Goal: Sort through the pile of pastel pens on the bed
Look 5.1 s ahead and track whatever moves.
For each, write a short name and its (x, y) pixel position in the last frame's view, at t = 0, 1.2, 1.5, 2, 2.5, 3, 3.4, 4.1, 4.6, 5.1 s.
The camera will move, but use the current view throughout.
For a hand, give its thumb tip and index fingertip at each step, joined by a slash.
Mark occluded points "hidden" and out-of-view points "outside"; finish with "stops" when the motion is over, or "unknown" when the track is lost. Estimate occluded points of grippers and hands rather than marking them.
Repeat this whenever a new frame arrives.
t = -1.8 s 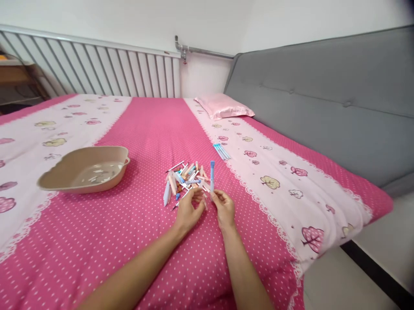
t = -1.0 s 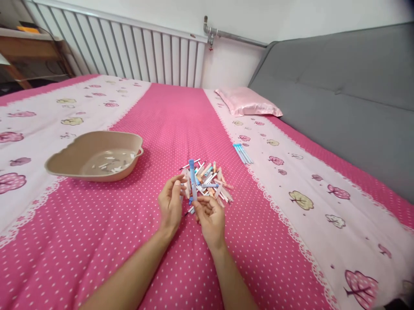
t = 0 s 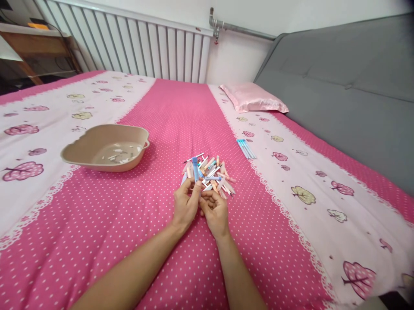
left hand: (199, 182)/(203, 183) (204, 185)/(205, 182) (204, 185)/(205, 182) (205, 185)/(205, 182) (205, 185)/(205, 183) (204, 186)/(205, 183) (204, 186)/(205, 184) (195, 176)/(184, 162) stops

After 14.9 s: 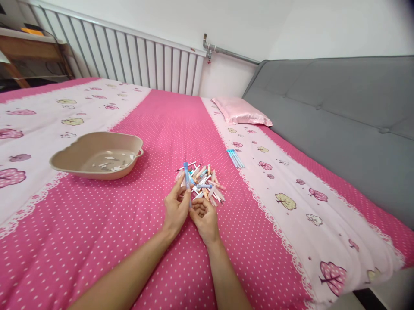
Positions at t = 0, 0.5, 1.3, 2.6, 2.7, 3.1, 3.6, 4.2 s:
blue capped pen: (188, 183) (188, 183) (189, 183) (193, 184) (193, 183) (193, 183) (193, 182) (239, 159)
left hand: (191, 189)/(185, 173) (192, 189)/(186, 174) (192, 189)/(185, 174) (190, 191)/(190, 182) (190, 191)/(190, 182) (189, 192)/(190, 184) stops
right hand: (187, 208)/(192, 204) (187, 207)/(192, 204) (188, 207)/(192, 204) (190, 205)/(194, 203) (190, 205)/(194, 203) (191, 204)/(194, 203) (192, 204)/(195, 203) (236, 176)/(239, 176)

